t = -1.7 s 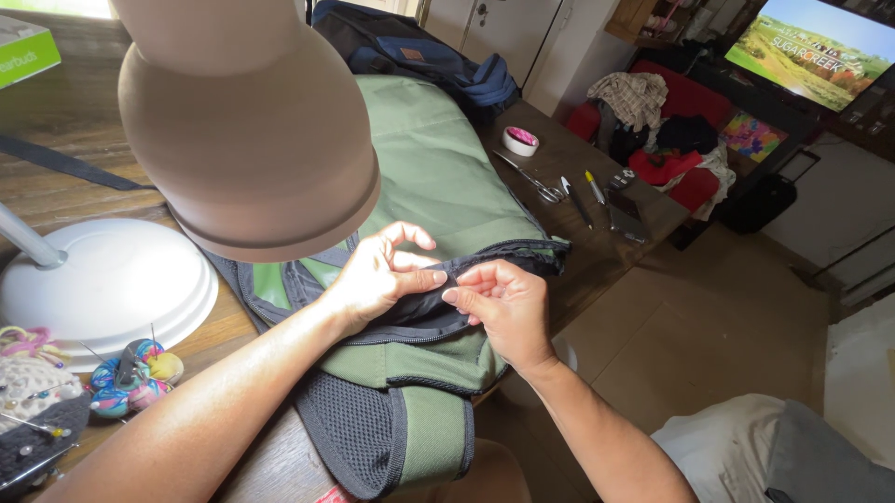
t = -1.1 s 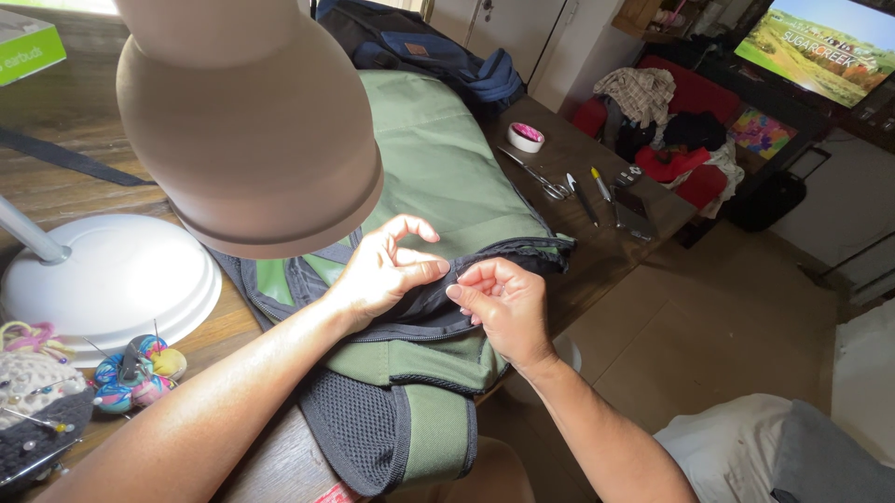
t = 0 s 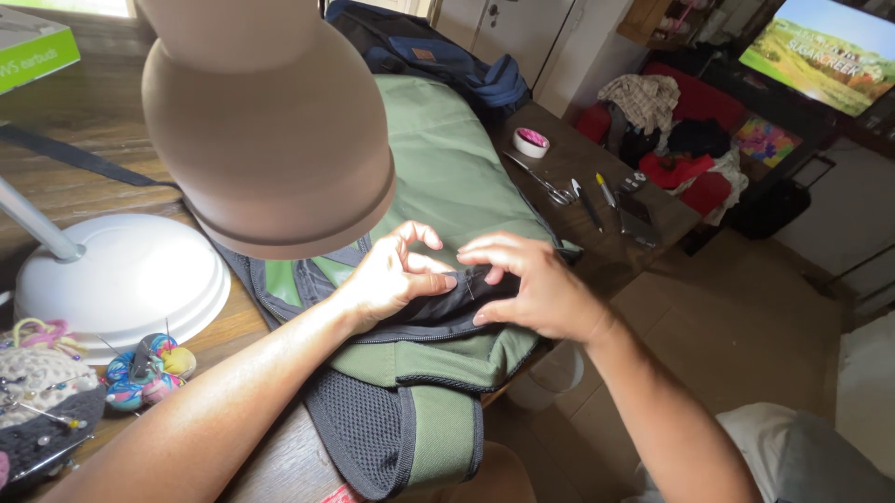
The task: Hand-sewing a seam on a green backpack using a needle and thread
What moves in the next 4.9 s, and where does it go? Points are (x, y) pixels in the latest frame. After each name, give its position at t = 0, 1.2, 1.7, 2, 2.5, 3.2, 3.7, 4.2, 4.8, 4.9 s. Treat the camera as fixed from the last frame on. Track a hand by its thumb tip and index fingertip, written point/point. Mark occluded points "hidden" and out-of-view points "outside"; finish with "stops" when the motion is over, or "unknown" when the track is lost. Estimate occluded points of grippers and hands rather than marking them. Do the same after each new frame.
sewing needle: (468, 289) (466, 272) (466, 272) (466, 272) (466, 272) (464, 277) (461, 290) (463, 278) (458, 266) (455, 265)
right hand: (476, 318)/(463, 264) (475, 252)/(474, 249) (484, 254)/(481, 272) (478, 249)/(479, 270) (465, 256)/(456, 263) (464, 263)/(465, 257) (458, 280)/(464, 274) (471, 266)/(471, 268) (470, 289)/(450, 284) (463, 288)/(451, 283)

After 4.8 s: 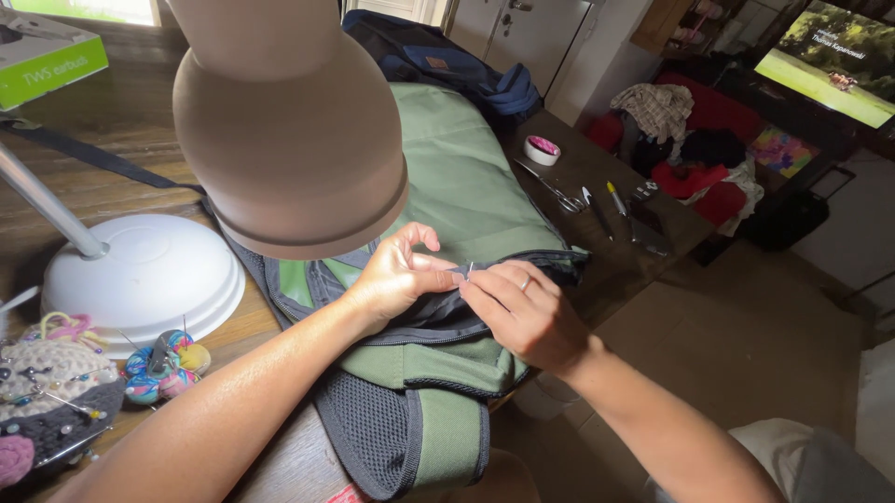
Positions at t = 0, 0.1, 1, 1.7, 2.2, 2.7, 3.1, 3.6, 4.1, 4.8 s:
green backpack: (429, 258) (430, 258) (432, 259) (436, 261) (435, 260) (437, 258) (446, 270) stops
sewing needle: (468, 271) (465, 270) (481, 289) (480, 293) (483, 295) hidden hidden hidden hidden hidden
left hand: (461, 280)/(438, 248) (457, 277)/(437, 245) (460, 281)/(445, 249) (465, 290)/(452, 259) (465, 290)/(449, 261) (475, 310)/(479, 289) (481, 300)/(481, 294) (473, 331)/(471, 340) (461, 340)/(459, 353) (457, 337)/(449, 358)
right hand: (480, 293)/(460, 288) (473, 292)/(461, 287) (493, 302)/(507, 312) (487, 295)/(487, 298) (491, 299)/(489, 301) (500, 275)/(495, 290) (501, 317)/(493, 323) unknown

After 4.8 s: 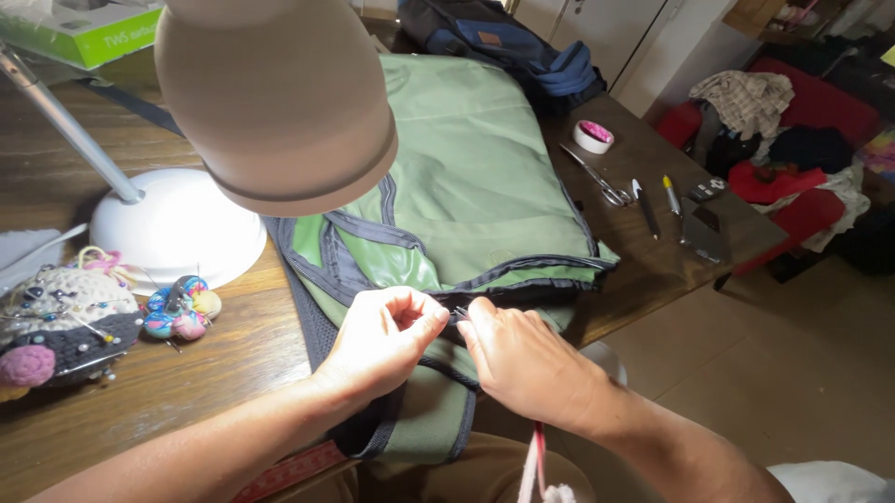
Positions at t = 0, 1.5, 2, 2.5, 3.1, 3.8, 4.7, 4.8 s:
left hand: (443, 312)/(432, 331) outside outside outside outside unknown
right hand: (463, 331)/(482, 337) outside outside outside outside outside outside outside

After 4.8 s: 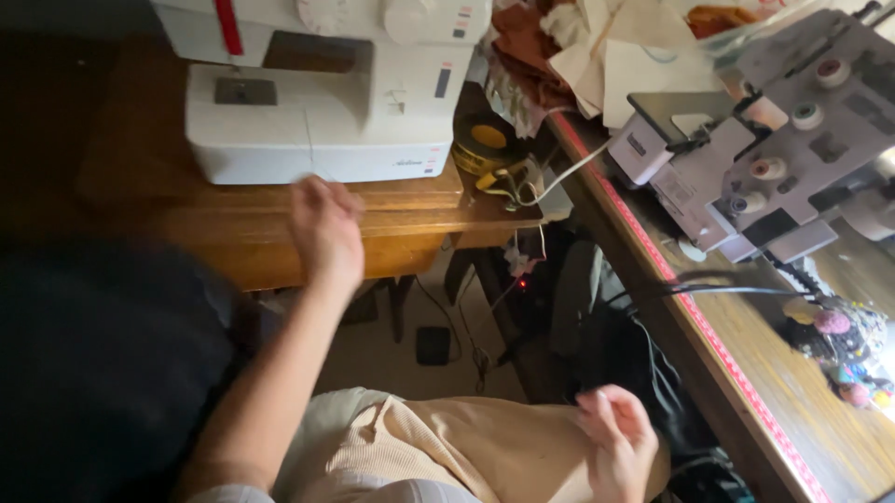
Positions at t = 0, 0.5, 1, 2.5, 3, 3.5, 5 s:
sewing needle: hidden hidden hidden (504, 342) (506, 357) (506, 371) (517, 313)
dark sewing thread: (309, 144) (315, 151) (316, 149) (501, 346) (501, 355) (500, 366) (507, 349)
left hand: (324, 183)/(329, 188) (502, 390)/(499, 390) (432, 292)/(441, 283) (492, 331)/(510, 332) (496, 334)/(508, 345) (501, 340)/(509, 357) (459, 410)/(471, 419)
right hand: (596, 397)/(600, 394) (480, 350)/(487, 348) (509, 371)/(506, 374) (518, 351)/(514, 341) (509, 365)/(512, 362) (511, 376)/(513, 377) (516, 316)/(517, 314)

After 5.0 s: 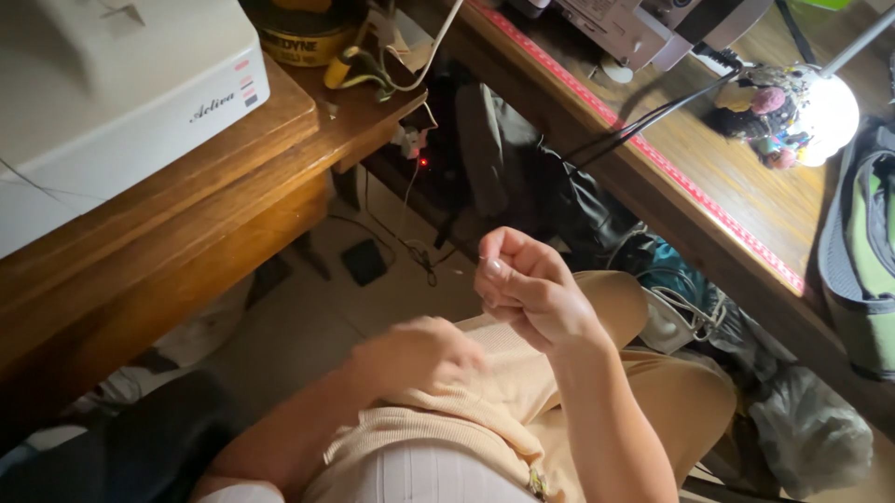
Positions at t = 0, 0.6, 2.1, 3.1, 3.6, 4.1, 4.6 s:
sewing needle: (482, 257) (515, 279) (542, 306) (546, 315) (545, 317) (537, 320) (536, 322)
dark sewing thread: (478, 286) (506, 285) (541, 308) (542, 313) (542, 315) stops
left hand: (463, 376)/(477, 375) (510, 307)/(507, 295) (540, 322)/(543, 318) (530, 316)/(549, 301) (530, 316)/(548, 304) (521, 314)/(541, 311) (522, 315)/(542, 310)
right hand: (484, 262)/(482, 258) (521, 281)/(522, 279) (559, 306)/(561, 302) (547, 321)/(553, 321) (546, 323)/(553, 323) (536, 327)/(547, 325) (531, 331)/(545, 326)

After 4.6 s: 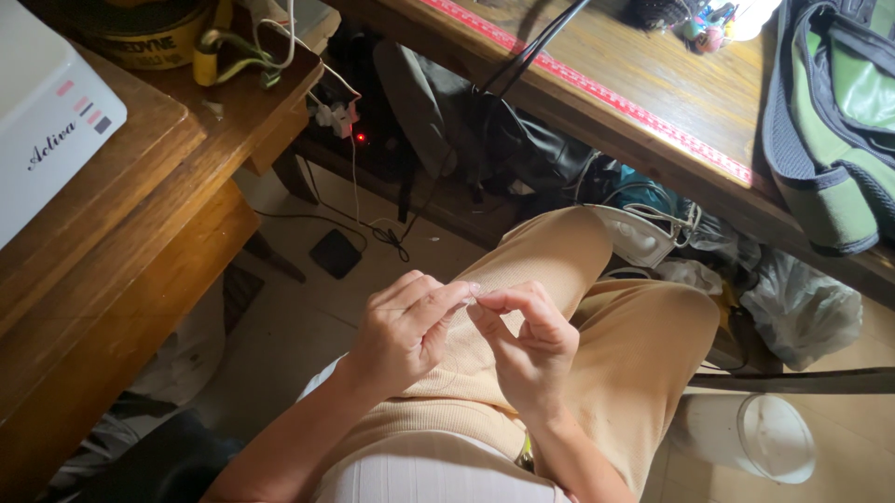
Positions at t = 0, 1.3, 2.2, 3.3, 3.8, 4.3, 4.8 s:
sewing needle: (474, 299) (476, 302) (478, 302) (494, 272) hidden hidden hidden
dark sewing thread: (470, 298) (472, 302) (474, 305) (460, 296) (453, 270) (441, 278) (395, 291)
left hand: (453, 298)/(473, 287) (452, 300)/(475, 292) (447, 306)/(472, 308) (431, 316)/(417, 327) (446, 299)/(448, 282) (459, 322)/(461, 323) (415, 376)/(423, 375)
right hand: (472, 309)/(483, 301) (474, 309)/(488, 305) (470, 311)/(482, 311) (505, 276)/(509, 282) (470, 242)/(479, 253) (418, 207)/(431, 214) (361, 147)/(379, 155)

